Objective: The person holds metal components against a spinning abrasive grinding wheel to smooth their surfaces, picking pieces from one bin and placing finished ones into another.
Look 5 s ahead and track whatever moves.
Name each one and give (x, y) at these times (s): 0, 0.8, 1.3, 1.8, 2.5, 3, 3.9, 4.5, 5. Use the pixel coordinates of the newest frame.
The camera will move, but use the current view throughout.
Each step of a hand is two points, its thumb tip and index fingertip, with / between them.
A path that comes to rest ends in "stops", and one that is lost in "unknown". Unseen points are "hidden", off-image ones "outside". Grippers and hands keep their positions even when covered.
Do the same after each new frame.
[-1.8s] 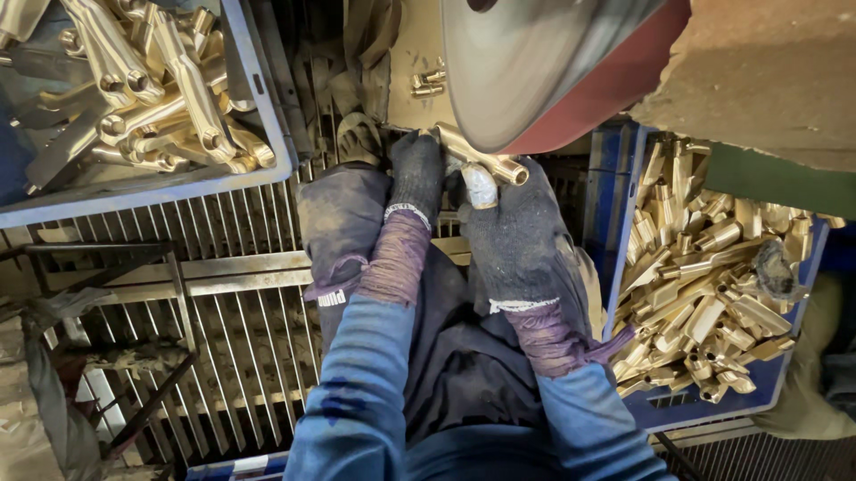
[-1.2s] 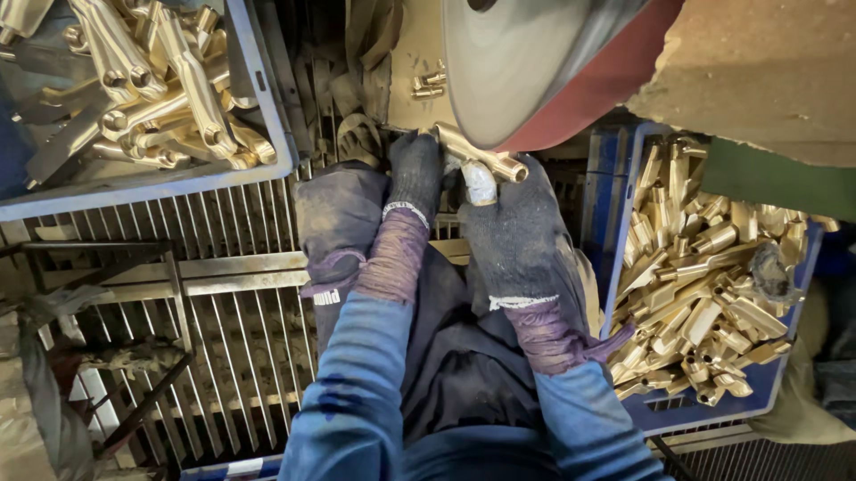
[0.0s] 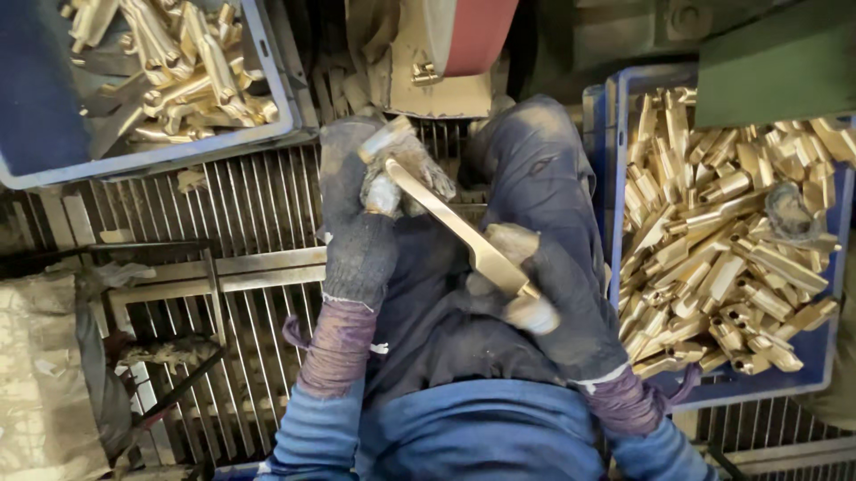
brass lever handle: (463, 230) (462, 140) (461, 140) (462, 143) (457, 152) (461, 245) (504, 183) (494, 131) (469, 127)
worn grey cloth pad: (420, 176) hidden hidden hidden hidden (437, 174) (444, 162) (456, 149) (447, 154)
left hand: (391, 180)/(378, 137) (438, 120)/(445, 111) (438, 107)/(445, 112) (439, 113)/(447, 120) (430, 119)/(425, 107) (399, 185)/(383, 152) (426, 151)/(422, 122) (432, 132)/(430, 114) (421, 136)/(420, 119)
right hand: (512, 291)/(497, 240) (454, 133)/(443, 119) (425, 135)/(436, 104) (433, 128)/(432, 94) (436, 173)/(440, 159) (494, 228)/(442, 239) (548, 226)/(540, 194) (481, 134)/(515, 116) (444, 110)/(472, 107)

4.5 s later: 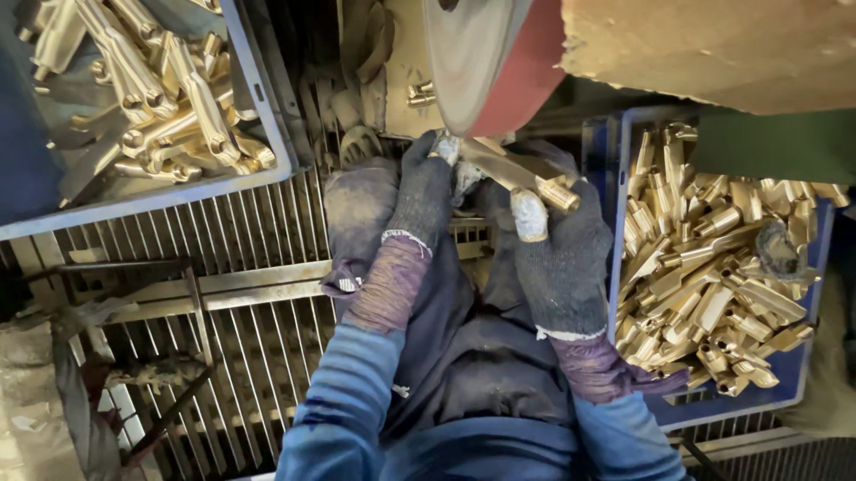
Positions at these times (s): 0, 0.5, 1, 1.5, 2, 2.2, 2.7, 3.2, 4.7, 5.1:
brass lever handle: (515, 170) (478, 150) (458, 143) (464, 145) (478, 146) (488, 160) (513, 327) (517, 324) (458, 152) (462, 148)
worn grey cloth pad: (465, 174) (453, 173) (449, 176) (447, 174) (456, 163) (459, 166) (458, 229) (457, 201) hidden hidden
left hand: (441, 159)/(437, 136) (425, 156)/(423, 135) (424, 148)/(429, 138) (426, 148)/(434, 147) (430, 145)/(426, 127) (435, 147)/(427, 134) (432, 242)/(427, 198) (431, 222)/(436, 182) (428, 130)/(435, 133) (433, 126)/(439, 125)
right hand: (518, 200)/(550, 174) (474, 169)/(499, 156) (454, 157)/(479, 154) (450, 153)/(477, 148) (471, 158)/(495, 156) (487, 176)/(514, 160) (534, 361)/(550, 306) (539, 284)/(479, 282) (431, 158)/(427, 129) (429, 155)/(429, 125)

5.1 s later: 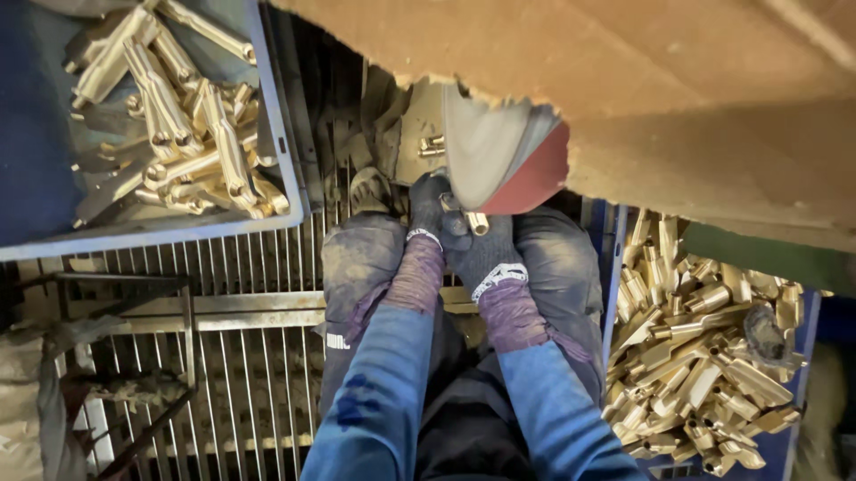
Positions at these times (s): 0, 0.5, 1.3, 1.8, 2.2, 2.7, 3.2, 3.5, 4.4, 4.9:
brass lever handle: (475, 218) (479, 249) (504, 458) (305, 204) (155, 119) (183, 139) (248, 185) stops
worn grey cloth pad: hidden hidden (468, 341) (248, 265) (204, 199) (312, 321) (431, 343) (484, 340) (490, 319) (515, 303)
left hand: (442, 176)/(449, 176) (447, 208)/(452, 189) (448, 359)/(437, 310) (219, 259)/(205, 233) (176, 177)/(150, 168) (286, 299)/(311, 292) (445, 359)/(442, 336) (481, 348)/(478, 291) (497, 325)/(496, 293) (526, 317)/(535, 284)
right hand: (443, 223)/(447, 195) (496, 255)/(465, 249) (520, 388)/(481, 375) (523, 330)/(500, 297) (503, 346)/(486, 320) (631, 321)/(636, 308) (608, 266)/(610, 250) (615, 293)/(630, 278) (582, 252)/(589, 225) (600, 233)/(620, 203)

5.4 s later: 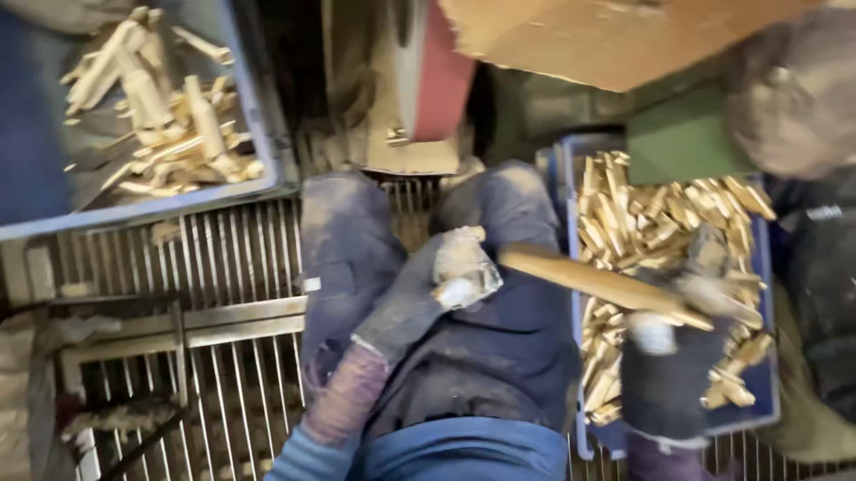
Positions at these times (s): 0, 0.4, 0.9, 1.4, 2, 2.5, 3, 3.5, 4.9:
brass lever handle: (602, 283) (523, 297) (566, 293) (491, 303) (527, 233) (519, 191) (508, 181) (504, 182) (499, 180)
worn grey cloth pad: (467, 267) (436, 268) (452, 325) (447, 258) (459, 229) (466, 209) stops
left hand: (471, 270)/(481, 237) (463, 297)/(459, 251) (468, 357)/(478, 286) (439, 249)/(444, 219) (453, 219)/(450, 187) (457, 189)/(463, 171) (442, 199)/(451, 167) (450, 184)/(453, 168) (453, 186)/(459, 174)
right hand: (643, 324)/(692, 293) (547, 336)/(588, 281) (594, 297)/(570, 271) (518, 337)/(507, 313) (554, 266)/(589, 234) (533, 200)/(570, 176) (524, 192)/(580, 172) (517, 180)/(551, 164) (510, 177)/(552, 168)

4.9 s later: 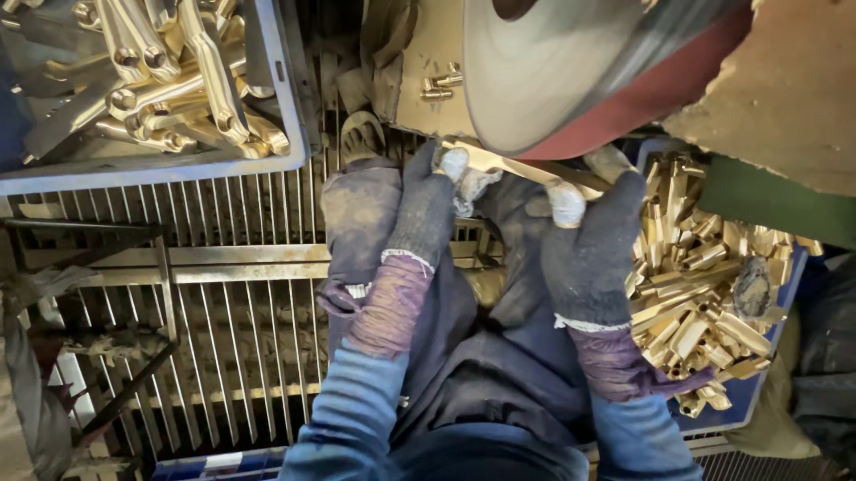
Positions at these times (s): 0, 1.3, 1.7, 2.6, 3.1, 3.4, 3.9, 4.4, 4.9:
brass lever handle: (527, 167) (535, 166) (562, 222) (562, 183) (568, 164) (500, 294) (489, 308) (539, 331) (536, 324)
worn grey cloth pad: (471, 186) (480, 182) (476, 214) (491, 210) (500, 195) (465, 183) (452, 209) (457, 336) (457, 271)
left hand: (463, 162)/(469, 144) (457, 159)/(465, 154) (479, 207)/(475, 167) (476, 199)/(467, 158) (493, 168)/(480, 158) (429, 214)/(427, 188) (427, 231)/(427, 191) (472, 361)/(472, 302) (480, 297)/(474, 233)
right hand: (554, 183)/(603, 170) (560, 181)/(603, 179) (619, 273)/(645, 228) (638, 201)/(640, 171) (646, 182)/(642, 165) (521, 396)/(526, 329) (512, 394)/(505, 325) (531, 381)/(511, 336) (577, 408)/(594, 328)

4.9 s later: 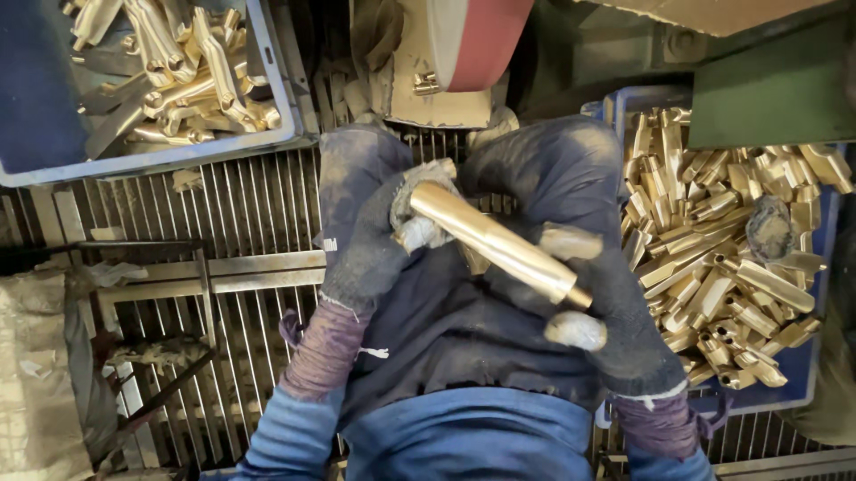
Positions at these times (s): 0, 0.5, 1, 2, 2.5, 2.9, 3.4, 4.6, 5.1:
brass lever handle: (498, 243) (524, 151) (510, 130) (495, 130) (491, 127) (514, 127) (522, 129) (508, 123) (495, 250)
worn grey cloth pad: (423, 203) (463, 161) (459, 149) (452, 149) (450, 147) (466, 144) (475, 144) (469, 142) (424, 224)
left hand: (444, 224)/(437, 169) (458, 149)/(465, 127) (449, 135)/(457, 115) (442, 127)/(451, 116) (425, 131)/(434, 120) (444, 135)/(452, 121) (456, 136)/(465, 120) (456, 118)/(464, 116) (438, 231)/(440, 178)
right hand: (537, 313)/(554, 243) (543, 185)/(592, 147) (514, 146)/(564, 119) (507, 141)/(558, 121) (490, 140)/(554, 122) (505, 134)/(562, 113) (513, 132)/(575, 112) (506, 129)/(568, 116) (521, 304)/(581, 261)

